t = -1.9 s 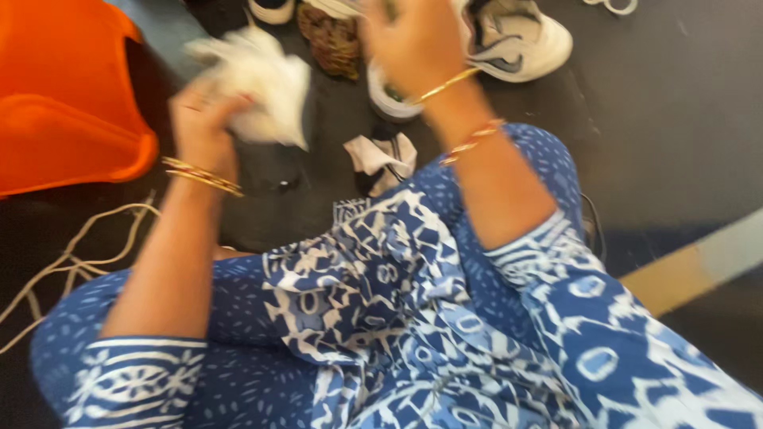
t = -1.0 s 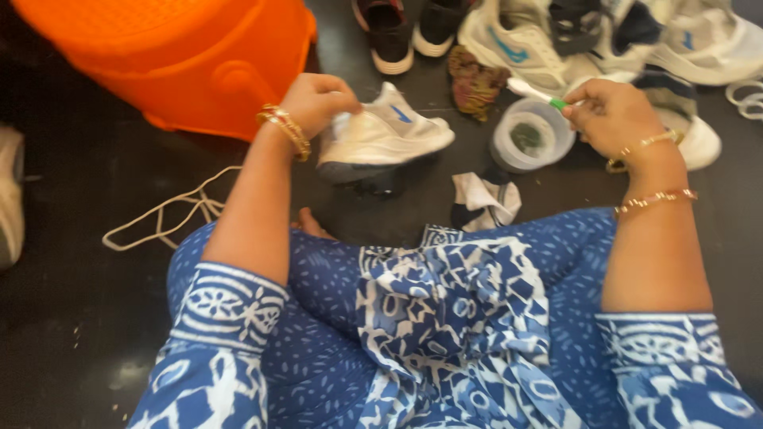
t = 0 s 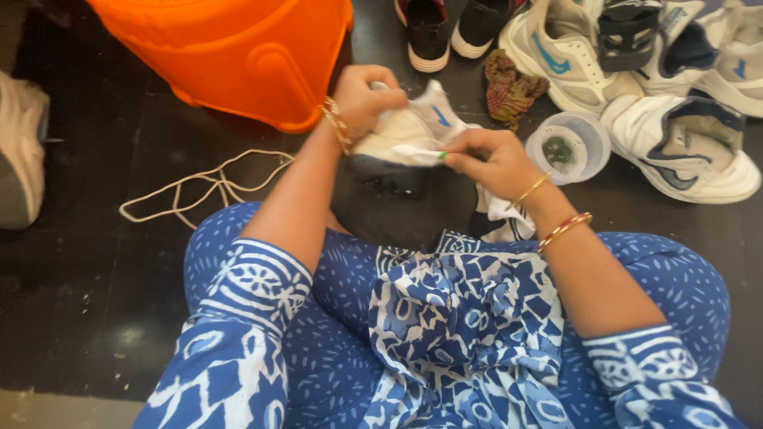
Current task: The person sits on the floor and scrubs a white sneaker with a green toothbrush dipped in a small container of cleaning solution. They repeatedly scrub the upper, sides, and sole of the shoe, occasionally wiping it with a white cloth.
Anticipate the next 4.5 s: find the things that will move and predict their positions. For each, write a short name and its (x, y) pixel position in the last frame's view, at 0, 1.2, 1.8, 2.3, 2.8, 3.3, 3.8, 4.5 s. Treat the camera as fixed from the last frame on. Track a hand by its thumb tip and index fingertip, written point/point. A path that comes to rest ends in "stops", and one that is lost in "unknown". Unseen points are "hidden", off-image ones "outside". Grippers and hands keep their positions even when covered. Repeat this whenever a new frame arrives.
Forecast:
white sneaker with blue logo: (411, 129) (430, 138) (428, 134) (426, 132) (424, 131) (426, 134) stops
green and white toothbrush: (441, 156) (426, 166) (481, 146) (479, 135) (449, 149) (443, 156) (476, 135) (444, 147)
left hand: (403, 102)/(395, 104) (412, 113)/(402, 114) (407, 107)/(397, 110) (408, 102)/(397, 107) (410, 106)/(402, 110) (415, 109)/(405, 114) (415, 111)/(407, 115) (418, 112)/(413, 117)
right hand: (451, 162)/(450, 158) (447, 172)/(447, 163) (482, 152)/(482, 145) (486, 141)/(487, 135) (460, 157)/(459, 151) (456, 160)/(455, 157) (478, 142)/(477, 140) (456, 157)/(456, 151)

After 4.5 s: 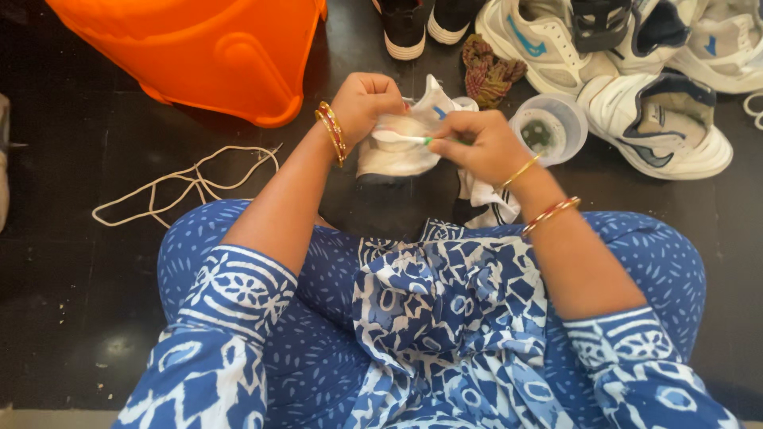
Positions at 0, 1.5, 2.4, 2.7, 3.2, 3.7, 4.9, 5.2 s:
white sneaker with blue logo: (411, 131) (410, 127) (409, 130) (411, 126) (405, 117) (396, 134) (407, 133) (408, 129)
green and white toothbrush: (426, 141) (457, 136) (438, 147) (474, 132) (482, 120) (505, 101) (417, 163) (434, 154)
left hand: (399, 105)/(395, 110) (401, 98)/(398, 102) (399, 105)/(392, 110) (394, 99)/(383, 105) (388, 91)/(375, 98) (383, 134)/(360, 129) (389, 116)/(382, 109) (389, 114)/(381, 108)
right hand: (438, 150)/(438, 144) (464, 143)/(468, 141) (447, 155)/(450, 152) (477, 138)/(481, 137) (489, 127)/(495, 127) (511, 110)/(521, 106) (424, 168)/(429, 162) (439, 160)/(444, 156)

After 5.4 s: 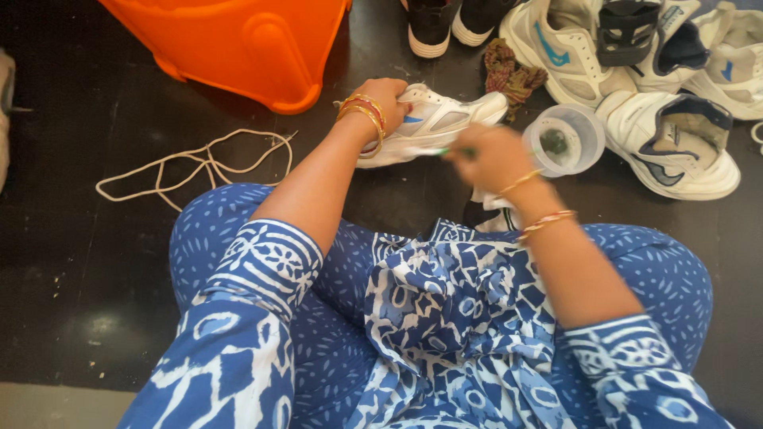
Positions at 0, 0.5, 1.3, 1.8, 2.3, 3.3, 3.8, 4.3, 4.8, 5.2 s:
green and white toothbrush: (444, 151) (455, 149) (428, 152) (461, 145) (496, 111) (474, 126) (459, 135) (416, 158) (462, 134) (466, 135)
left hand: (410, 106)/(402, 99) (410, 108)/(401, 103) (414, 112)/(407, 105) (409, 104)/(400, 96) (412, 106)/(401, 98) (415, 89)/(413, 102) (412, 88)/(412, 99) (406, 86)/(413, 89) (407, 87)/(411, 92) (393, 83)/(393, 94)
right hand: (451, 155)/(453, 152) (458, 154)/(464, 147) (436, 154)/(441, 149) (468, 153)/(473, 149) (500, 117)/(505, 117) (474, 132)/(479, 136) (461, 138)/(465, 141) (424, 166)/(430, 166) (468, 139)/(469, 138) (470, 143)/(477, 144)

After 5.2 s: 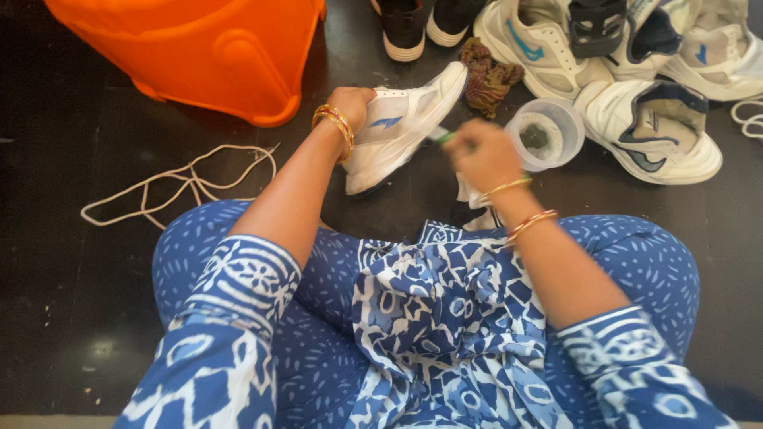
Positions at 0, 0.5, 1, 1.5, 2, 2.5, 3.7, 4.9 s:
white sneaker with blue logo: (402, 127) (404, 122) (404, 119) (407, 121) (421, 135) (414, 137) (419, 134) (422, 135)
green and white toothbrush: (445, 138) (449, 136) (398, 184) hidden hidden hidden (592, 133) (453, 140)
left hand: (373, 92)/(374, 102) (368, 89)/(371, 100) (374, 84)/(369, 97) (375, 85)/(373, 97) (393, 103)/(386, 118) (388, 102)/(383, 118) (396, 96)/(387, 112) (403, 94)/(407, 107)
right hand: (449, 145)/(456, 146) (453, 144)/(451, 145) (406, 192)/(409, 186) (451, 152)/(455, 147) (414, 196)/(416, 192) (426, 207)/(426, 202) (603, 137)/(622, 130) (456, 146)/(465, 146)

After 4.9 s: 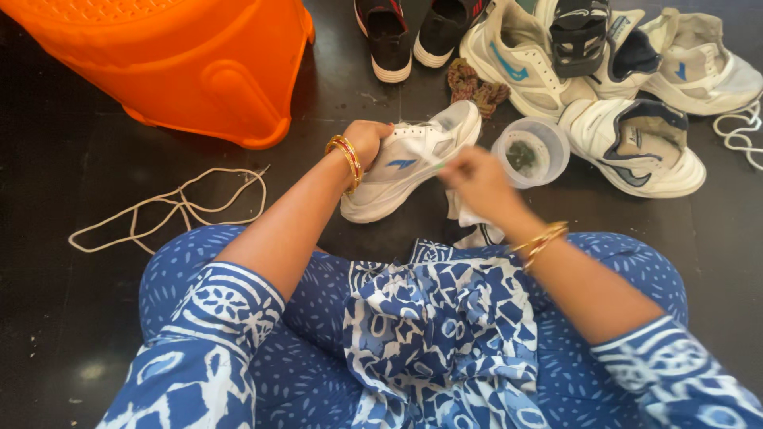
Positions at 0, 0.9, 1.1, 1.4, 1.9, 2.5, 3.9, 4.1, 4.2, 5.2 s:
white sneaker with blue logo: (411, 162) (409, 159) (410, 157) (407, 155) (404, 151) (398, 144) (394, 144) (397, 150) (395, 151) (401, 164)
green and white toothbrush: (441, 168) (420, 170) (445, 156) (462, 140) (416, 181) (461, 139) (559, 160) (556, 164) (565, 167) (565, 167)
white sock cloth with black stripes: (473, 218) (473, 218) (473, 218) (473, 218) (473, 218) (473, 218) (473, 218) (473, 218) (473, 218) (401, 137)
left hand: (391, 124)/(396, 136) (388, 122)/(393, 136) (387, 123)/(391, 136) (380, 122)/(385, 124) (376, 114)/(381, 122) (364, 109)/(365, 120) (372, 112)/(370, 118) (375, 121)/(372, 128) (376, 121)/(372, 128) (382, 124)/(389, 135)
right hand: (444, 174)/(453, 173) (431, 171)/(436, 171) (442, 161)/(448, 164) (459, 150)/(462, 152) (429, 188)/(435, 186) (460, 155)/(459, 154) (574, 171)/(574, 161) (529, 154)/(535, 146) (513, 164)/(520, 157) (414, 159)/(397, 131)

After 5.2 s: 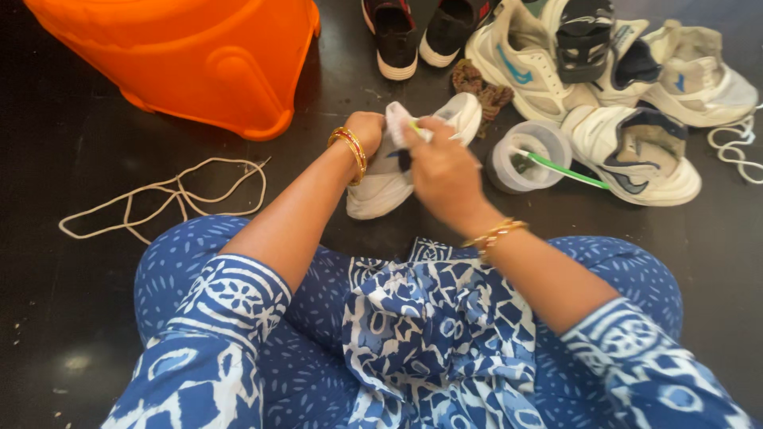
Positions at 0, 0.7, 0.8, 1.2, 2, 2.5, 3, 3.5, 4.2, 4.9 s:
white sneaker with blue logo: (403, 161) (405, 149) (402, 154) (405, 148) (405, 135) (405, 136) (404, 140) (404, 132) (403, 122) (408, 132)
white sock cloth with black stripes: (408, 133) (404, 158) (432, 130) (397, 162) (427, 169) (426, 172) (430, 172) (426, 167) (396, 172) (466, 140)
left hand: (386, 120)/(392, 132) (379, 116)/(384, 129) (381, 116)/(386, 127) (376, 116)/(379, 128) (376, 115)/(364, 124) (376, 117)/(365, 126) (375, 121)/(364, 130) (375, 119)/(365, 127) (369, 114)/(362, 123) (379, 110)/(369, 122)
right hand: (420, 156)/(406, 126) (406, 175)/(396, 169) (435, 142)/(423, 125) (395, 182)/(389, 174) (430, 162)/(419, 162) (422, 162)/(413, 162) (427, 162)/(412, 164) (424, 159)/(411, 164) (400, 194)/(392, 201) (477, 111)/(474, 101)

